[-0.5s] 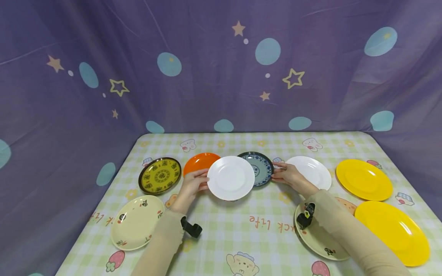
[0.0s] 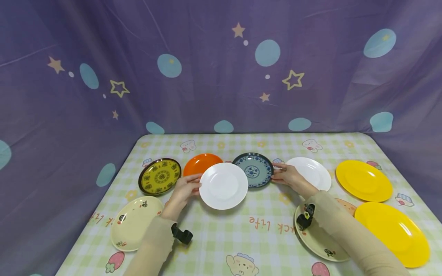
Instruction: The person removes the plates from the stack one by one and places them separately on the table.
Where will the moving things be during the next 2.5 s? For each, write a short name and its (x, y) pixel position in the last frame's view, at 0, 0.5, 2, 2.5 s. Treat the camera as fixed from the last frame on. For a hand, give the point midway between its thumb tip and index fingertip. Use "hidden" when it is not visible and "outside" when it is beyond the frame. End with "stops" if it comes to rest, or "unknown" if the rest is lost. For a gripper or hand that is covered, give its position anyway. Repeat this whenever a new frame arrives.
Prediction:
white plate: (223, 186) (215, 193) (199, 220) (198, 221)
left hand: (197, 180) (190, 184) (182, 198) (182, 199)

